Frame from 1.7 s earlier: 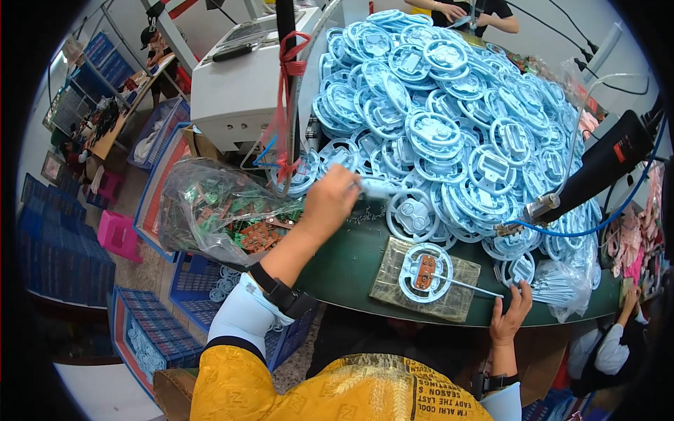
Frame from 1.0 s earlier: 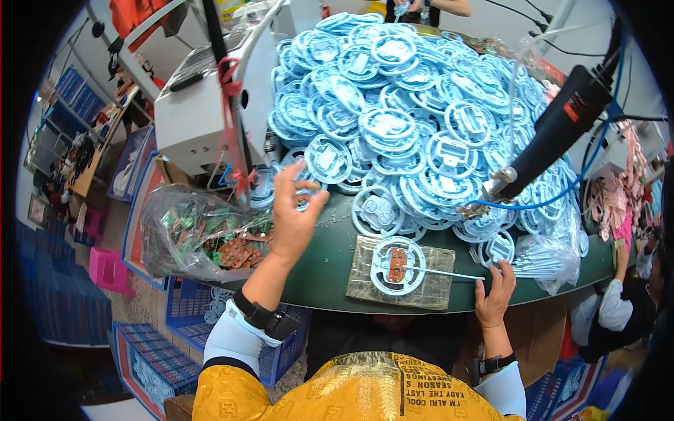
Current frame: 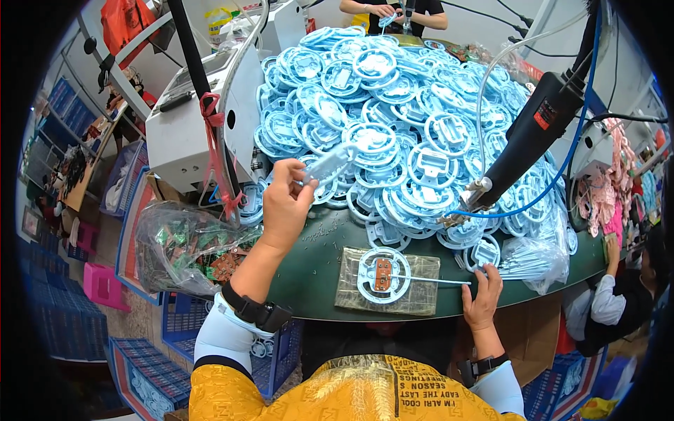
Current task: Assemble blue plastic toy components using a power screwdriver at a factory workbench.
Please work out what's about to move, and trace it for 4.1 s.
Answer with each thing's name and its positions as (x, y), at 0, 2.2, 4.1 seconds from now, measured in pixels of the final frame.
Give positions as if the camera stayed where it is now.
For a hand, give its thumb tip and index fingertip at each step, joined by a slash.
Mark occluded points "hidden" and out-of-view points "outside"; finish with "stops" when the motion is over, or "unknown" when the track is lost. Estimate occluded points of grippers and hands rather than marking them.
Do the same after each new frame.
blue toy steering wheel cover: (330, 165) (332, 182) (333, 181)
left hand: (313, 182)/(302, 167) (314, 196)/(310, 193) (315, 195)/(311, 191)

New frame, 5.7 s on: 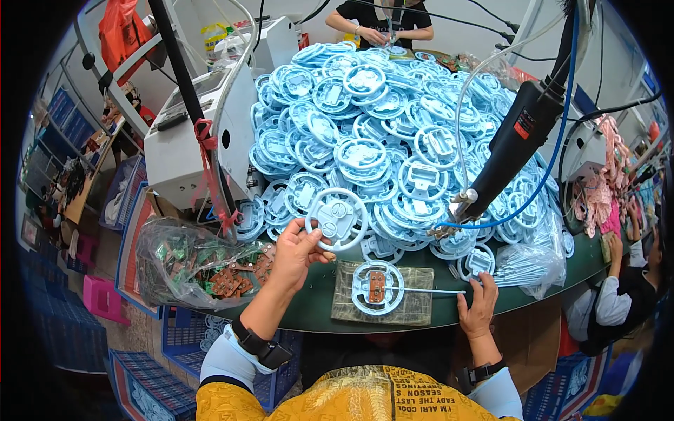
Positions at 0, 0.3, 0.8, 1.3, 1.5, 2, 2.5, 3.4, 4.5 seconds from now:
blue toy steering wheel cover: (337, 219) (338, 218) (340, 217) (339, 217) (340, 218) (346, 231) (393, 298) (385, 285) (386, 285)
left hand: (317, 229)/(315, 223) (318, 228)/(317, 222) (320, 226)/(318, 221) (320, 226)/(319, 221) (320, 227)/(319, 221) (324, 241)/(323, 234) (348, 286)/(343, 270) (363, 285)/(374, 273) (361, 285)/(374, 272)

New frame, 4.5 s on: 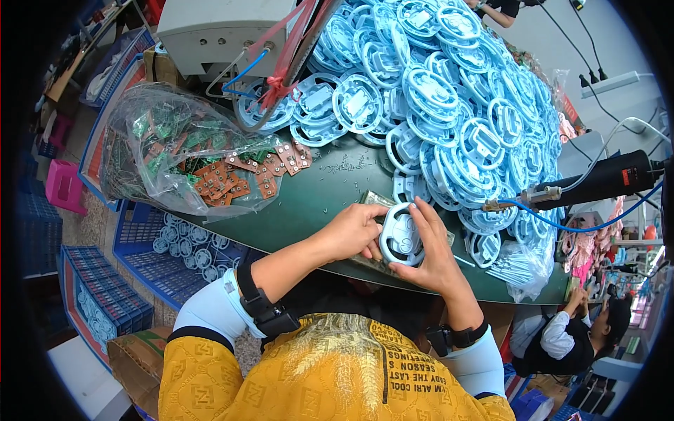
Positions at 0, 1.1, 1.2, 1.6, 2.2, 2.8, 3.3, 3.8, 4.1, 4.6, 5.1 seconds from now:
blue toy steering wheel base with circuit board and rod: (401, 235) (406, 246) (404, 245) (402, 244) (403, 244) (408, 247) (401, 268) (396, 273) (392, 248) (392, 247) (397, 242)
blue toy steering wheel cover: (405, 235) hidden hidden hidden hidden hidden (386, 267) (382, 271) hidden hidden hidden
black power screwdriver: (598, 181) (607, 178) (612, 182) (594, 173) (577, 159) (621, 195) (608, 208) (611, 228) (606, 219) (583, 196) (605, 209)
left hand: (381, 227)/(395, 216) (370, 252)/(383, 242) (370, 260)/(384, 243) (374, 273)/(397, 238) (374, 273)/(396, 240) (377, 270)/(399, 235) (365, 275)/(392, 262) (363, 278)/(385, 271) (370, 260)/(385, 220) (372, 261)/(385, 222) (377, 252)/(388, 212)

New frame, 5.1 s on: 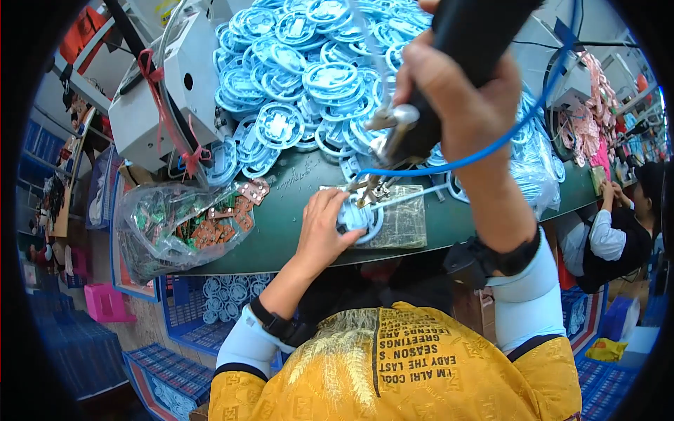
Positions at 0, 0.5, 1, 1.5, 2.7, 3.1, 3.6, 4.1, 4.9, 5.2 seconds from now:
blue toy steering wheel base with circuit board and rod: (359, 218) (358, 210) (358, 209) (359, 212) (354, 207) (353, 208) (358, 204) stops
black power screwdriver: (458, 53) (452, 74) (434, 74) (383, 64) (453, 93) (439, 95) (458, 129) (477, 72) (458, 85) (442, 89)
left hand: (358, 235)/(347, 197) (361, 239)/(345, 190) (361, 239)/(347, 190) (364, 244)/(328, 188) (366, 237)/(347, 191) (366, 237)/(347, 192) (365, 237)/(348, 190) (361, 236)/(346, 205) (359, 238)/(345, 198) (368, 237)/(354, 191)
right hand: (405, 62)/(413, 15) (382, 103)/(404, 64) (383, 105)/(394, 56) (310, 98)/(320, 47) (375, 132)/(390, 69) (364, 137)/(376, 78) (364, 171)/(374, 127) (398, 96)/(406, 34) (380, 112)/(396, 52) (371, 125)/(386, 68)

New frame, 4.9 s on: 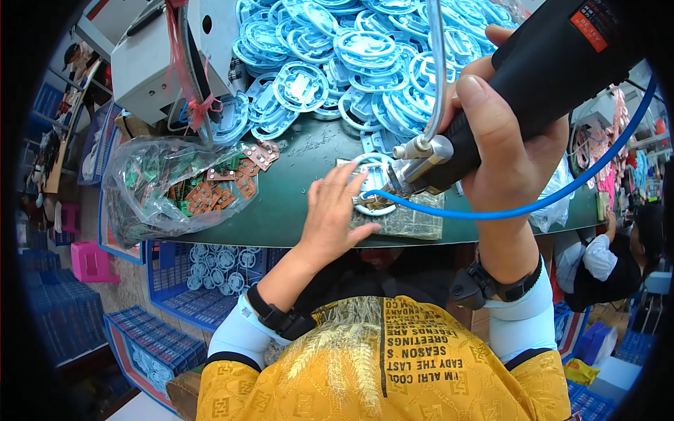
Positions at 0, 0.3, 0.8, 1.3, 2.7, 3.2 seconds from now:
blue toy steering wheel base with circuit board and rod: (375, 183) (374, 182) (373, 183) (371, 187) (350, 183) (320, 162)
blue toy steering wheel cover: hidden hidden hidden hidden (346, 188) (317, 166)
black power screwdriver: (537, 84) (515, 81) (507, 89) (569, 78) (566, 60) (558, 42)
left hand: (371, 221)/(365, 175) (379, 220)/(374, 170) (382, 222)/(374, 168) (392, 219)/(402, 194) (340, 212)/(344, 178) (304, 168)/(312, 163)
right hand: (464, 86)/(483, 29) (445, 99)/(466, 42) (419, 119)/(445, 56) (523, 70)/(529, 30) (519, 59)/(532, 60) (523, 151)/(539, 134)

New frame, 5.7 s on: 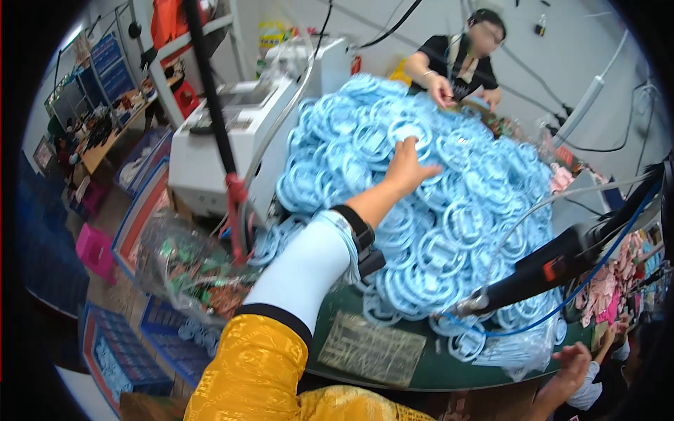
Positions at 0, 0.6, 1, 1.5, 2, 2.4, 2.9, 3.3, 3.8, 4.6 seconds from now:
blue toy steering wheel base with circuit board and rod: hidden (407, 160) (304, 229) (305, 316) (333, 352) (332, 349) (326, 345) stops
blue toy steering wheel cover: hidden (419, 170) (333, 245) (320, 295) stops
left hand: (435, 173)/(422, 140) (393, 170)/(393, 158) (314, 239)/(308, 230) (301, 332)/(305, 307) (313, 367)/(323, 344) (309, 356)/(317, 341) (301, 350)/(311, 337) stops
right hand: (585, 358)/(580, 345) (561, 339)/(558, 333) (463, 363)/(462, 358) (350, 353)/(354, 335) (361, 352)/(360, 348) (360, 352)/(359, 347) (354, 349)/(354, 343) stops

